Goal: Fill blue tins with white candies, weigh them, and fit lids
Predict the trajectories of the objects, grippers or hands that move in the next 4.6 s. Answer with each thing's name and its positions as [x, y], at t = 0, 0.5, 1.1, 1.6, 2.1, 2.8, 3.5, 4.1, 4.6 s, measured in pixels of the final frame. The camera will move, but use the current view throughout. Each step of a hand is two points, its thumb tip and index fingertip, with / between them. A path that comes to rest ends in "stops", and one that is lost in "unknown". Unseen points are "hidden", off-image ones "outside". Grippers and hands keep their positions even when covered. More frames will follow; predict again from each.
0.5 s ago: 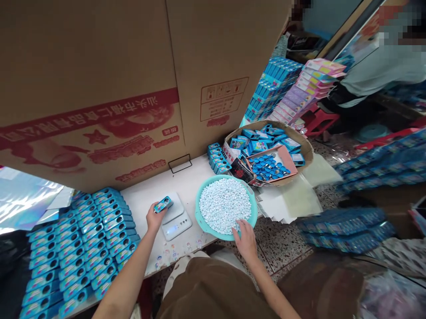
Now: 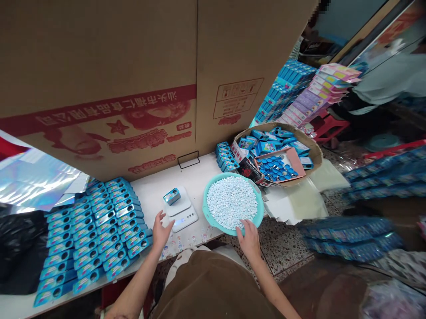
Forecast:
left hand: [173, 220]/[163, 211] [170, 249]/[166, 243] [185, 251]/[180, 248] [179, 261]/[174, 259] [168, 246]/[166, 242] [159, 235]/[159, 232] [156, 234]/[157, 232] [156, 231]/[157, 229] [170, 207]/[161, 196]
right hand: [238, 228]/[240, 221] [234, 230]/[237, 223] [232, 217]/[230, 210] [223, 212]/[218, 213] [223, 216]/[220, 215] [189, 197]/[188, 196] [179, 195]/[178, 193] [196, 194]/[197, 195] [211, 207]/[212, 209]

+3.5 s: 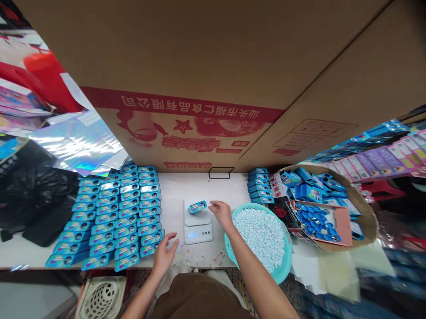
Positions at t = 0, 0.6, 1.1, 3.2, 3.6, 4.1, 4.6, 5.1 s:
blue candy tin: [264, 200] [264, 200] [264, 200] [264, 200] [263, 190] [253, 192] [243, 197] [235, 199]
short row of blue tins: [260, 185] [260, 185] [260, 185] [262, 177] [260, 177] [255, 179] [246, 180] [238, 182]
left hand: [177, 240]/[176, 236] [178, 237]/[177, 233] [198, 217]/[192, 202] [276, 187]/[274, 166] [274, 184]/[271, 162] [271, 182]/[267, 164] [259, 184]/[257, 166] [249, 189]/[252, 170]
right hand: [209, 206]/[208, 203] [229, 214]/[227, 214] [240, 235]/[237, 235] [283, 222]/[282, 216] [273, 193]/[275, 190] [265, 184]/[264, 182] [250, 188]/[251, 184] [240, 193]/[242, 194]

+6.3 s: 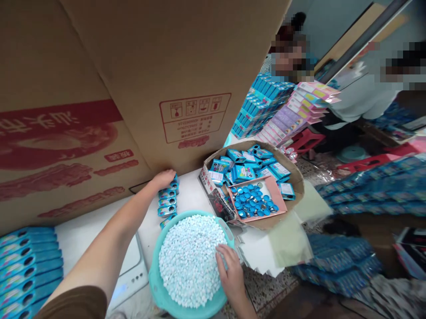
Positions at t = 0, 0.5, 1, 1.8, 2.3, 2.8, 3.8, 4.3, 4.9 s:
blue candy tin: [170, 180] [119, 246] [98, 274] [93, 284] [95, 275] [148, 311] [165, 289] [106, 284] [109, 267]
left hand: [172, 180]/[177, 175] [119, 251]/[123, 235] [103, 284]/[100, 262] outside/[63, 310] [100, 280]/[96, 269] [143, 318]/[145, 297] [165, 307]/[156, 289] [111, 291]/[97, 291] [110, 277]/[99, 269]
right hand: [219, 255]/[215, 249] [203, 285]/[200, 276] outside/[193, 310] outside outside [217, 316]/[214, 302] [225, 295]/[221, 286] [221, 292]/[219, 282] [214, 297]/[213, 286]

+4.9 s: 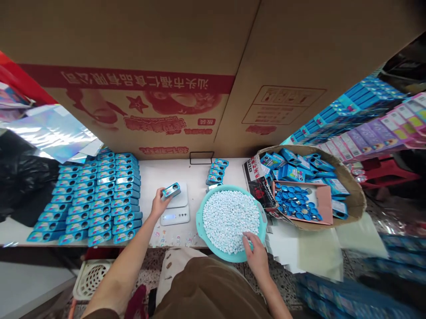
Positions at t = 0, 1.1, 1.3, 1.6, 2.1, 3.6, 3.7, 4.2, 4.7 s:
left hand: [172, 197]/[166, 190] [165, 206]/[156, 198] [168, 209]/[160, 202] [165, 219]/[157, 213] [159, 225]/[154, 218] [151, 210]/[150, 205] stops
right hand: [244, 239]/[242, 235] [233, 238]/[231, 234] [215, 232]/[213, 222] [211, 228]/[208, 223] [211, 228]/[206, 227] [173, 190]/[173, 190] [173, 189]/[174, 189] [172, 184]/[173, 187] [192, 191]/[192, 194]

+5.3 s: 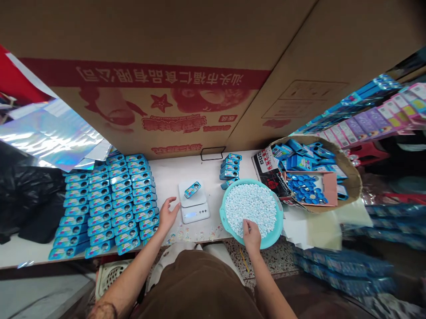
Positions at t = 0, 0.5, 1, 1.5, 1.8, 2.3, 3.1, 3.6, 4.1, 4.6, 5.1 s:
blue candy tin: [192, 190] [196, 186] [235, 195] [229, 198] [201, 194] [190, 189] [193, 191] [193, 191] stops
left hand: [179, 204]/[176, 199] [199, 191]/[196, 184] [239, 201]/[243, 192] [236, 203]/[233, 194] [208, 197]/[200, 192] [197, 196]/[187, 184] [197, 197]/[187, 185] [199, 197]/[191, 187] [192, 202]/[183, 196] [188, 205]/[179, 199] [185, 209]/[178, 202]
right hand: [245, 221]/[242, 222] [244, 220]/[240, 218] [260, 224]/[254, 221] [268, 220]/[261, 218] [270, 221]/[263, 219] [269, 231]/[264, 228] [267, 228]/[262, 225] [242, 216]/[239, 211] [235, 212]/[231, 211] [237, 213]/[233, 214] [238, 214]/[235, 214]

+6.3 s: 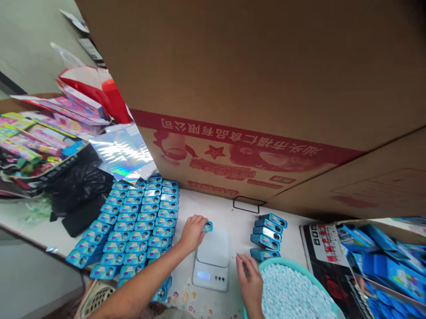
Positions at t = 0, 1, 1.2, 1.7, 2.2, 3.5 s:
blue candy tin: [205, 227] [187, 183] stops
blue candy tin: [264, 255] [264, 244] [267, 242] [229, 238] [218, 239] [220, 241]
left hand: [203, 231]/[208, 223] [262, 249]/[272, 244] [272, 254]/[278, 250] [225, 245]/[231, 233] [214, 253]/[216, 231] [211, 259]/[208, 238]
right hand: [238, 260]/[236, 256] [281, 316]/[274, 307] outside outside outside outside/[268, 312]

